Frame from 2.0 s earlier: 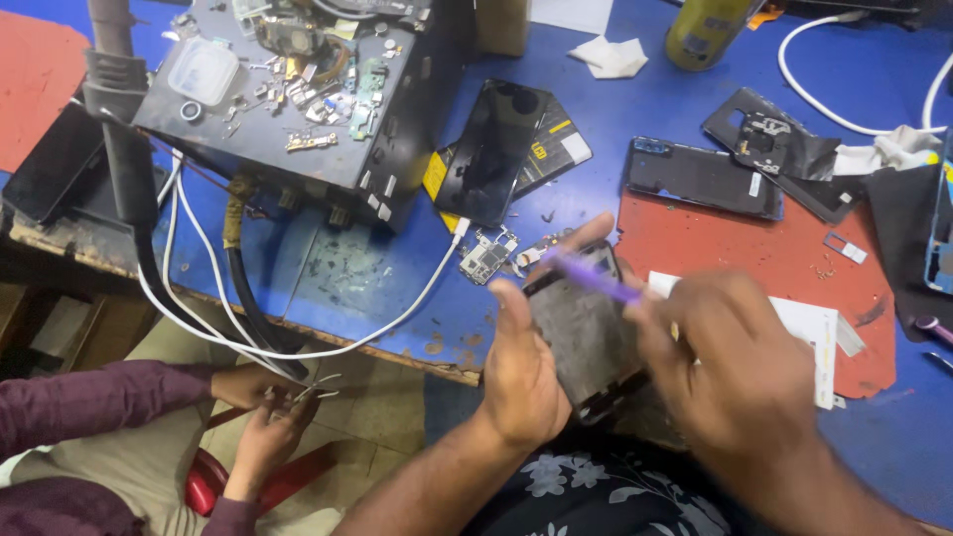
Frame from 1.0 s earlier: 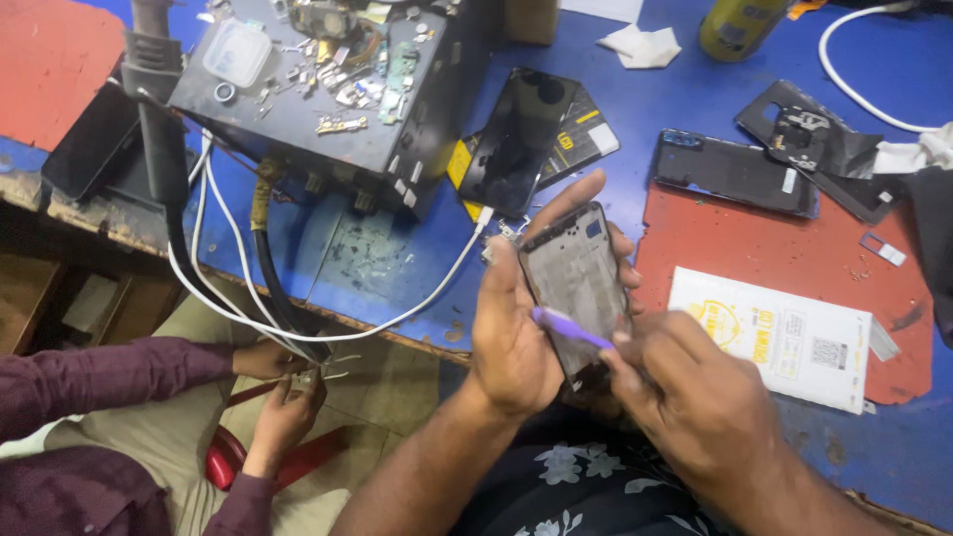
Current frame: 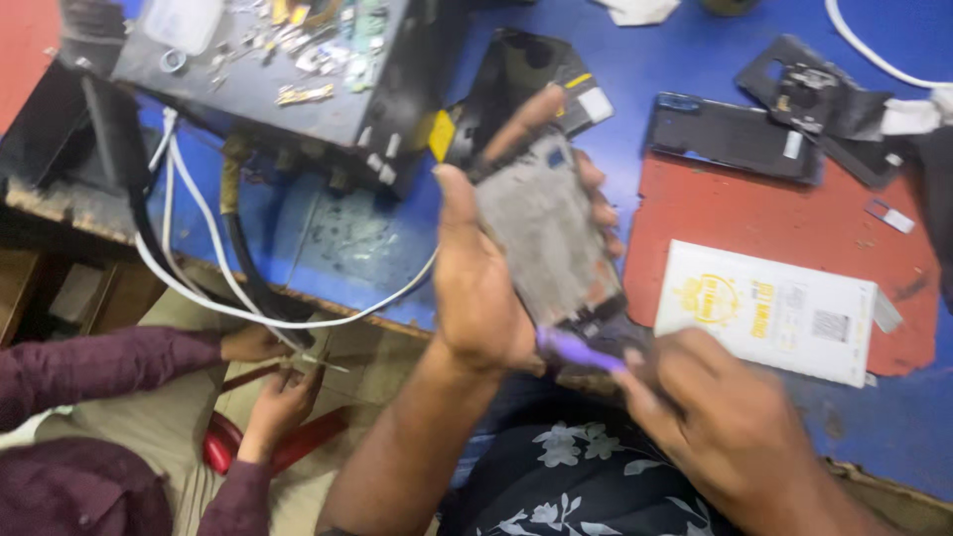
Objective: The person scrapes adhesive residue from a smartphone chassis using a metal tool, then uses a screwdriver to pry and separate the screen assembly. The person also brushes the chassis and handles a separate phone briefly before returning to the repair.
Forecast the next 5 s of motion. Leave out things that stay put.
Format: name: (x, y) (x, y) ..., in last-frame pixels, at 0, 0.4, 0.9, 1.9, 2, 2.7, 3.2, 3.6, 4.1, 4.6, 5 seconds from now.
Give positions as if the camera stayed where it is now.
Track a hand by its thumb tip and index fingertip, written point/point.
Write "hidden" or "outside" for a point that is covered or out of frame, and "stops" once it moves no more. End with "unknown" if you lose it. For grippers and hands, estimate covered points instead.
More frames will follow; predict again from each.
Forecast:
smartphone chassis: (548, 235) (539, 246) (574, 261) (836, 275) (847, 291) (857, 336) (785, 284) (792, 300) (825, 332) (791, 272) (784, 282)
purple toothbrush: (618, 366) (892, 295) (908, 302) outside stops
left hand: (431, 169)/(551, 125) (409, 162)/(530, 122) (482, 175)/(574, 132) (676, 361)/(686, 349) (674, 363)/(681, 361) (692, 379)/(647, 392) (626, 315)/(666, 338) (663, 360)/(674, 357) (695, 355)/(646, 369) (567, 270)/(586, 275) (662, 351)/(662, 325)
right hand: (620, 387)/(650, 374) (880, 370)/(899, 363) unknown

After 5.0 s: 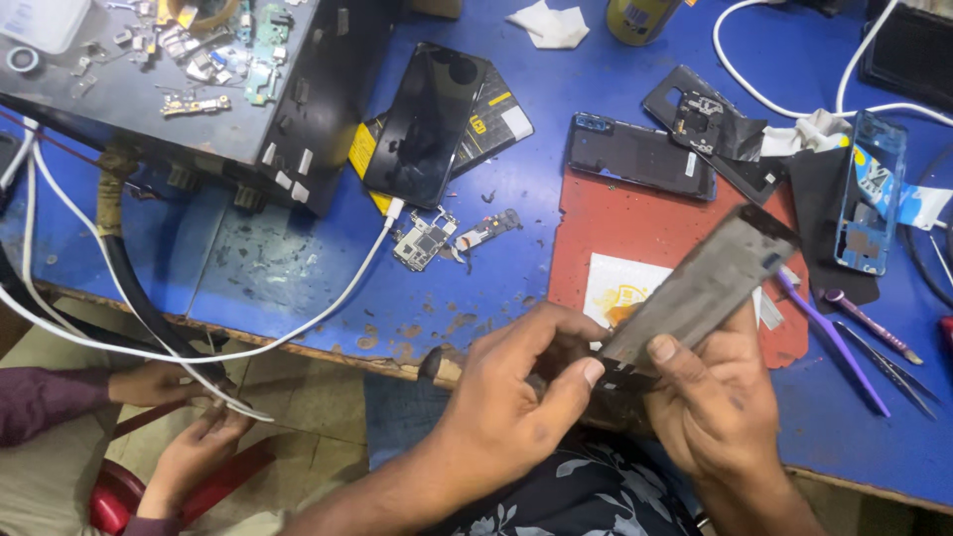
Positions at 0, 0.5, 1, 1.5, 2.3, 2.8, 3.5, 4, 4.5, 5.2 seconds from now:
smartphone chassis: (697, 298) (701, 317) (690, 301) (684, 326) (653, 352) (642, 360) (646, 351) (642, 348) (658, 329) (737, 332)
left hand: (595, 369)/(593, 343) (605, 353)/(563, 370) (603, 338)/(615, 320) (613, 355)/(601, 357) (549, 259)/(560, 267) (602, 364)/(603, 345) (466, 229)/(493, 227) (604, 297)/(607, 275) (609, 346)/(605, 338) (586, 349)/(582, 310)
right hand: (666, 345)/(685, 273) (646, 369)/(694, 294) (669, 337)/(690, 262) (665, 356)/(681, 287) (651, 372)/(632, 305) (643, 385)/(634, 306) (641, 387)/(642, 309) (640, 368)/(635, 290) (652, 357)/(661, 288) (728, 350)/(754, 308)

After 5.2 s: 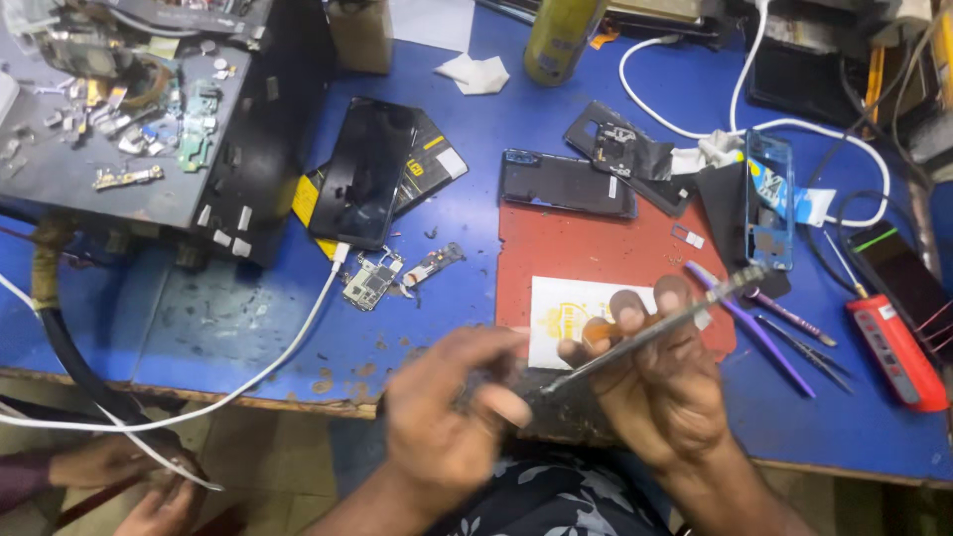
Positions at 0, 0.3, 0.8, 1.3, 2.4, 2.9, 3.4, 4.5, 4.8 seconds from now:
smartphone chassis: (655, 331) (644, 351) (644, 396) (616, 298) (569, 322) (621, 375) (589, 410) (578, 397) (584, 396)
left hand: (516, 364)/(510, 329) (563, 392)/(556, 363) (573, 412)/(531, 396) (550, 386)/(529, 308) (503, 328)/(494, 309) (569, 409)/(587, 372) (580, 435)/(523, 424) (519, 392)/(531, 383) (532, 399)/(524, 395)
right hand: (650, 349)/(667, 307) (643, 370)/(665, 333) (634, 415)/(649, 383) (623, 318)/(616, 257) (659, 364)/(658, 306) (606, 377)/(604, 348) (563, 404)/(567, 379) (584, 393)/(577, 367) (577, 396)/(579, 371)

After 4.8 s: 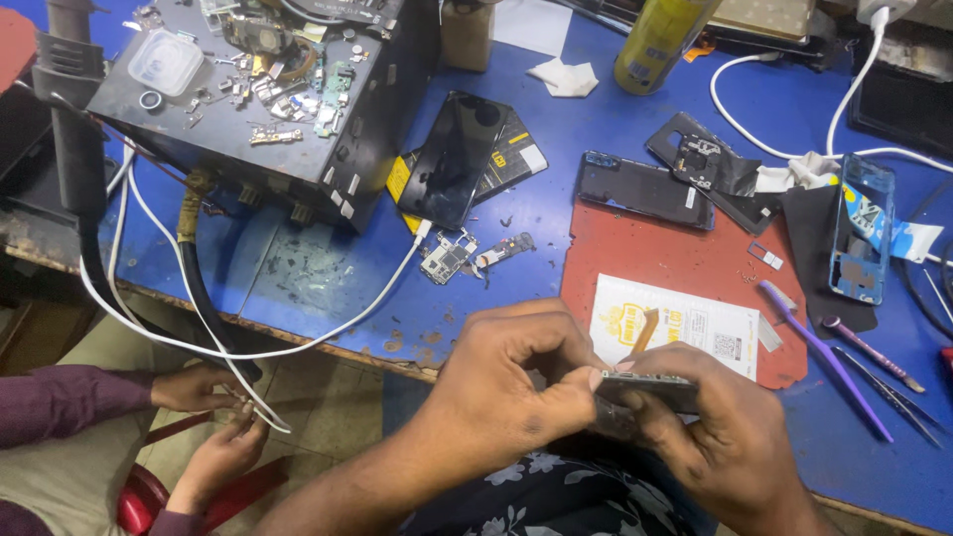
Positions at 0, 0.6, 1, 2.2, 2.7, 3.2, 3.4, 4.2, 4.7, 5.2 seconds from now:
smartphone chassis: (640, 393) (613, 388) (635, 390) (638, 390) (634, 398) (640, 377) (632, 383) (702, 337) (538, 378) (468, 360)
flat white LCD box: (677, 328) (677, 328) (677, 328) (677, 328) (677, 328) (677, 328) (677, 328) (677, 328) (677, 328) (699, 321)
left hand: (592, 383)/(584, 380) (634, 395)/(578, 370) (579, 367)/(588, 364) (576, 362)/(593, 361) (604, 378)/(567, 369) (600, 371)/(611, 332) (602, 365)/(601, 354) (514, 341)/(519, 300) (553, 442)/(485, 310) (397, 316)/(471, 253)
right hand: (630, 398)/(635, 373) (613, 397)/(622, 363) (638, 395)/(633, 366) (638, 395)/(631, 372) (618, 398)/(618, 373) (665, 354)/(660, 318) (653, 364)/(652, 331) (733, 322)/(730, 291) (602, 405)/(565, 363) (722, 360)/(708, 314)

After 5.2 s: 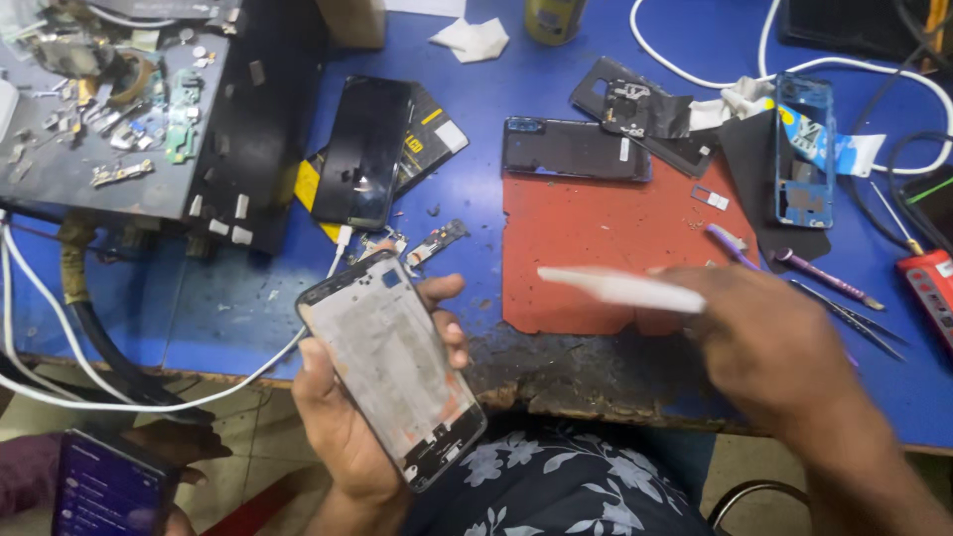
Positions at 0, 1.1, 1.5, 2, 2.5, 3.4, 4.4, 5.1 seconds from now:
smartphone chassis: (392, 369) (691, 247) (682, 248) (713, 256) (606, 305) (581, 315) stops
flat white LCD box: (625, 289) (549, 305) (553, 303) (577, 298) (570, 315) stops
left hand: (293, 343)/(388, 248) (629, 379)/(584, 277) (515, 365)/(456, 287) (547, 349)/(546, 255) (426, 377)/(444, 353) (224, 442)/(266, 387) (344, 449)/(331, 417) (398, 472)/(416, 462)
right hand: (676, 312)/(656, 266) (708, 275)/(681, 236) (716, 279)/(675, 227) (807, 270)/(687, 238) (628, 371)/(622, 309) (499, 358)/(484, 333) (686, 385)/(680, 381) (697, 350)/(691, 333)

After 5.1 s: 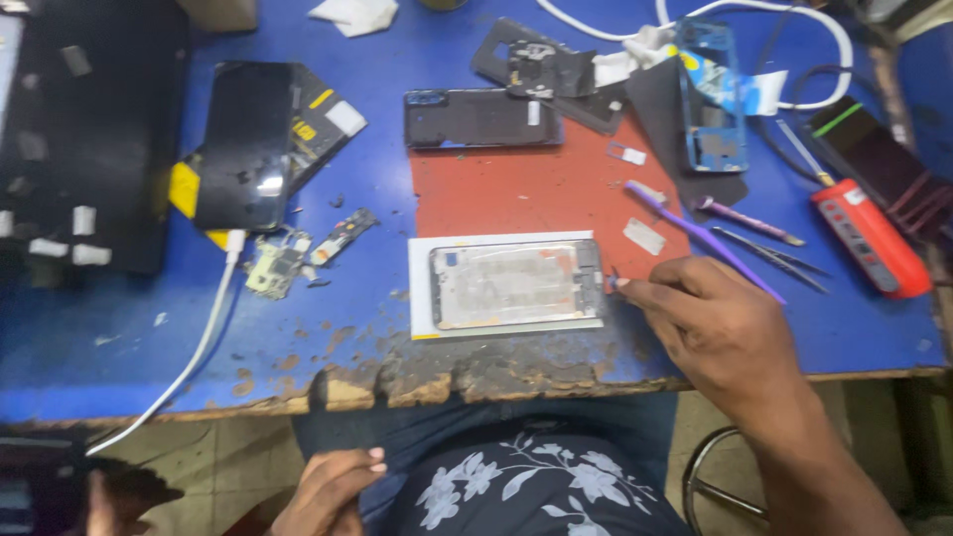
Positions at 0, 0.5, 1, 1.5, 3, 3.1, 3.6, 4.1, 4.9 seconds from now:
smartphone chassis: (514, 284) (514, 284) (514, 284) (521, 285) (492, 252) stops
small metal scraper blade: (615, 281) (647, 291) (676, 301) (608, 281) (443, 253) (442, 254) (441, 256) (449, 279) (452, 283)
left hand: (356, 477)/(371, 464) (389, 508)/(398, 471) (407, 381)/(374, 320) (479, 343)/(433, 224) (464, 328)/(397, 203) stops
right hand: (638, 305)/(630, 289) (640, 325)/(647, 306) (682, 306)/(694, 295) (627, 297)/(618, 272) (472, 264)/(459, 244) (471, 268)/(459, 251) (471, 268)/(460, 255) (473, 283)/(464, 269) (479, 287)/(468, 274)

